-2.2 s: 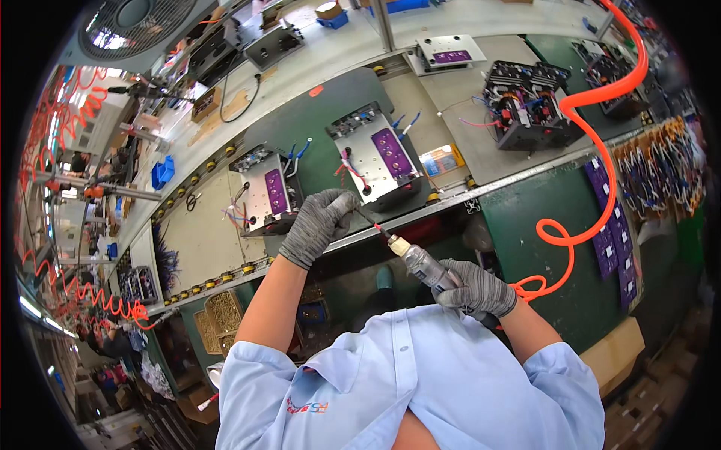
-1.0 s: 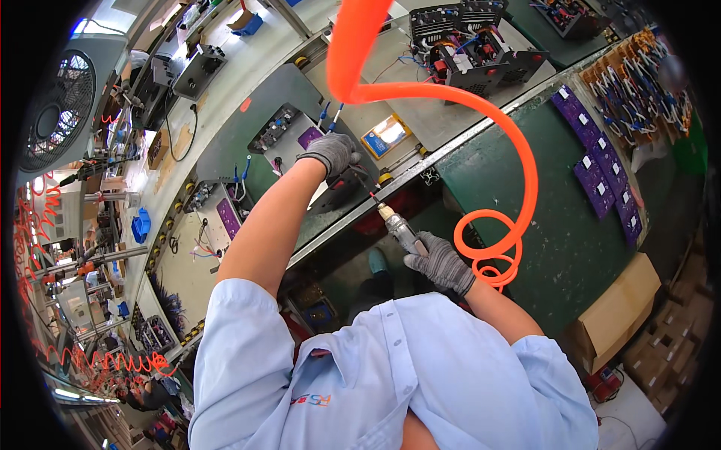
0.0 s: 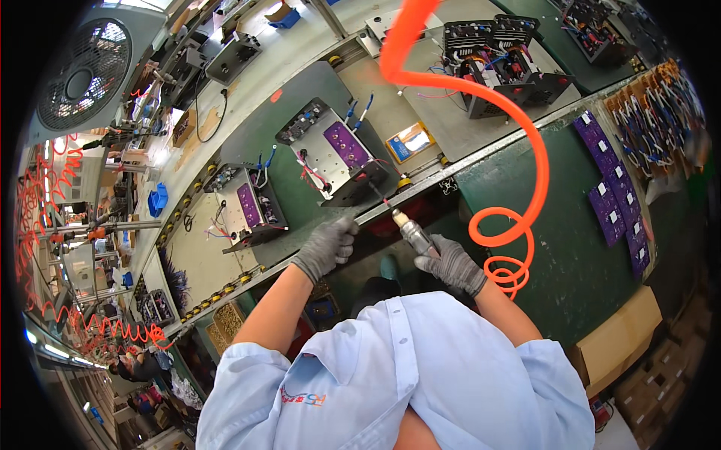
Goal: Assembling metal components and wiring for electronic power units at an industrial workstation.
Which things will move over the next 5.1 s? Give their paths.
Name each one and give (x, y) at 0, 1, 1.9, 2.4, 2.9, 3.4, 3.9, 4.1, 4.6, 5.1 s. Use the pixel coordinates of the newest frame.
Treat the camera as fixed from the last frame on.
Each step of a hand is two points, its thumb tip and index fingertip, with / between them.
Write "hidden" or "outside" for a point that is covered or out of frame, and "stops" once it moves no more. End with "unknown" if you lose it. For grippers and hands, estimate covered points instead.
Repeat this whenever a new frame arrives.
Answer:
pneumatic screwdriver with orange coiled hose: (418, 240) (380, 275) (382, 272) (382, 262) (378, 259) (368, 275) (287, 291) (273, 294) (273, 298) (285, 298)
left hand: (350, 220)/(355, 231) (309, 216)/(319, 225) (334, 208)/(336, 219) (334, 183)/(332, 195) (333, 183)/(330, 194) (289, 242)/(295, 242) (229, 255)/(237, 245) (225, 248)/(235, 242) (228, 241)/(240, 248) (237, 236)/(245, 245)
right hand: (416, 262)/(427, 249) (378, 300)/(389, 273) (379, 295)/(390, 285) (380, 285)/(390, 276) (373, 279)/(384, 272) (371, 297)/(377, 284) (287, 315)/(298, 296) (270, 318)/(284, 299) (269, 320)/(283, 299) (281, 319)/(290, 303)

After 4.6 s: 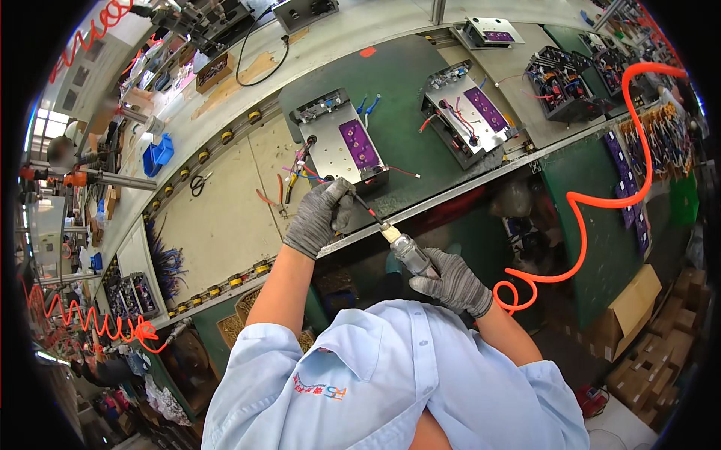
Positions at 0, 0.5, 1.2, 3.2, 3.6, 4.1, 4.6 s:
pneumatic screwdriver with orange coiled hose: (411, 255) (419, 257) (424, 261) (426, 233) (422, 237) (436, 226) (446, 230)
left hand: (341, 179)/(350, 192) (358, 174)/(362, 188) (366, 181)/(367, 191) (383, 151)/(371, 148) (383, 154)/(370, 153) (382, 152)/(377, 152) (382, 170)/(386, 150)
right hand: (413, 284)/(417, 259) (421, 283)/(416, 266) (429, 282)/(417, 275) (425, 253)/(427, 247) (420, 258)/(425, 244) (435, 251)/(437, 235) (446, 253)/(450, 229)

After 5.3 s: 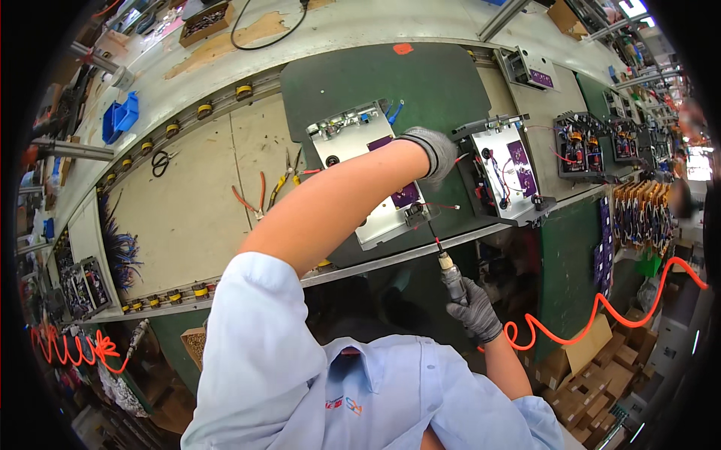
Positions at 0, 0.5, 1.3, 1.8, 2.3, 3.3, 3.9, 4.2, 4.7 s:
pneumatic screwdriver with orange coiled hose: (454, 281) (438, 301) (427, 333) (413, 329) (405, 315) (385, 302) (400, 331) (429, 348) (473, 387)
left hand: (439, 188)/(430, 172) (365, 266)/(373, 271) (355, 270)/(358, 273) (351, 269)/(355, 276) (338, 231)/(339, 239) (343, 202)/(330, 204) (383, 344)/(387, 316) (407, 350)/(397, 328) (421, 376)/(418, 347)
right hand: (448, 308)/(452, 284) (434, 323)/(432, 301) (429, 360)/(424, 332) (415, 355)/(414, 331) (404, 336)/(399, 323) (380, 324)/(382, 306) (402, 349)/(401, 325) (441, 376)/(443, 365) (431, 400)/(438, 379)

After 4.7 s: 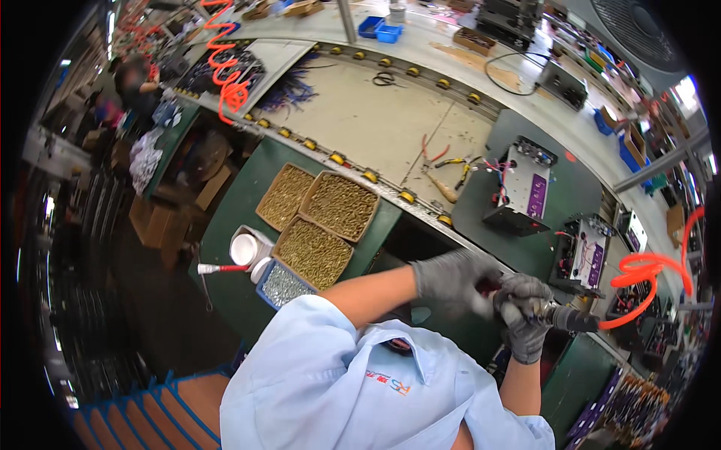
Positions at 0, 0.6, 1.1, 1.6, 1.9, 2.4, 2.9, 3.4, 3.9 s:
pneumatic screwdriver with orange coiled hose: (539, 310) (537, 331) (533, 315) (534, 295) (532, 293) (547, 280) (603, 218) (597, 186) (606, 190)
left hand: (480, 311)/(494, 288) (303, 218)/(308, 214) (282, 267)/(282, 270) (286, 287)/(282, 280) (277, 287)/(278, 284) (344, 220)/(357, 233) (500, 207)/(500, 212) (504, 186)/(506, 207) (505, 189)/(497, 209)
right hand: (500, 308)/(516, 292) (527, 324)/(535, 314) (516, 310)/(523, 301) (514, 289)/(523, 280) (511, 288)/(520, 279) (532, 274)/(536, 268) (611, 212)/(616, 201) (603, 183)/(604, 174) (602, 191)/(609, 177)

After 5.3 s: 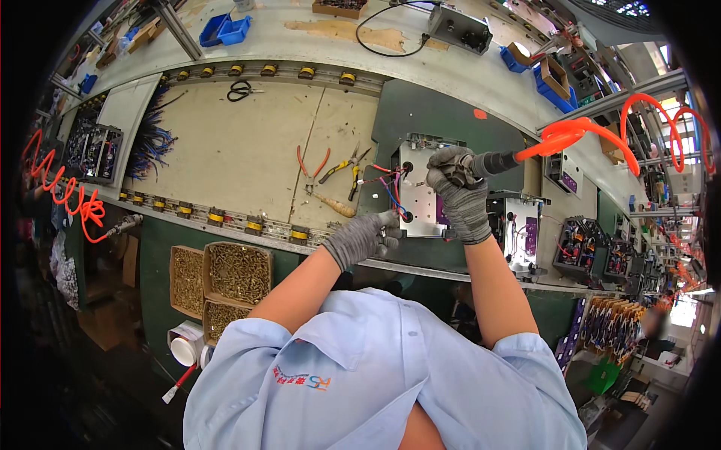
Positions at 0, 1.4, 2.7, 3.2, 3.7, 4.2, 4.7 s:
pneumatic screwdriver with orange coiled hose: (465, 168) (495, 246) (496, 229) (482, 221) (440, 232) (576, 280) (596, 301)
left hand: (401, 218)/(398, 228) (383, 201)/(387, 222) (371, 217)/(372, 222) (385, 244)/(385, 244) (390, 238)/(395, 237) (453, 246)/(451, 255) (490, 257)/(491, 269)
right hand: (430, 172)/(436, 159) (482, 250)/(502, 222) (461, 218)/(474, 202) (442, 217)/(452, 200) (418, 229)/(422, 213) (558, 278)/(567, 266) (584, 302)/(592, 289)

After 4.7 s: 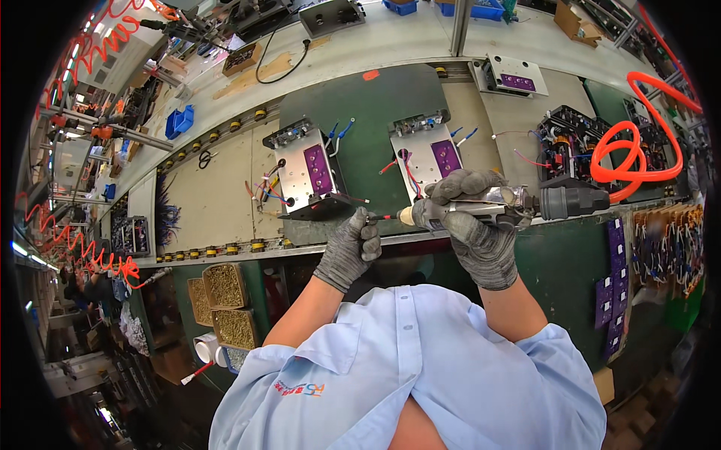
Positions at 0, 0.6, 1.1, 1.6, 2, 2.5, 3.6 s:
pneumatic screwdriver with orange coiled hose: (487, 207) (524, 206) (522, 188) (528, 157) (482, 133) (475, 132) (452, 130)
left hand: (358, 207)/(372, 219) (405, 189)/(411, 207) (409, 185)/(413, 206) (416, 182)/(404, 193) (409, 202)/(404, 209) (434, 221)/(414, 227) (427, 213)/(408, 218)
right hand: (450, 216)/(458, 189) (502, 217)/(519, 182) (499, 201)/(514, 165) (501, 157)/(515, 126) (449, 143)/(450, 125) (444, 146)/(444, 127) (418, 151)/(417, 134)

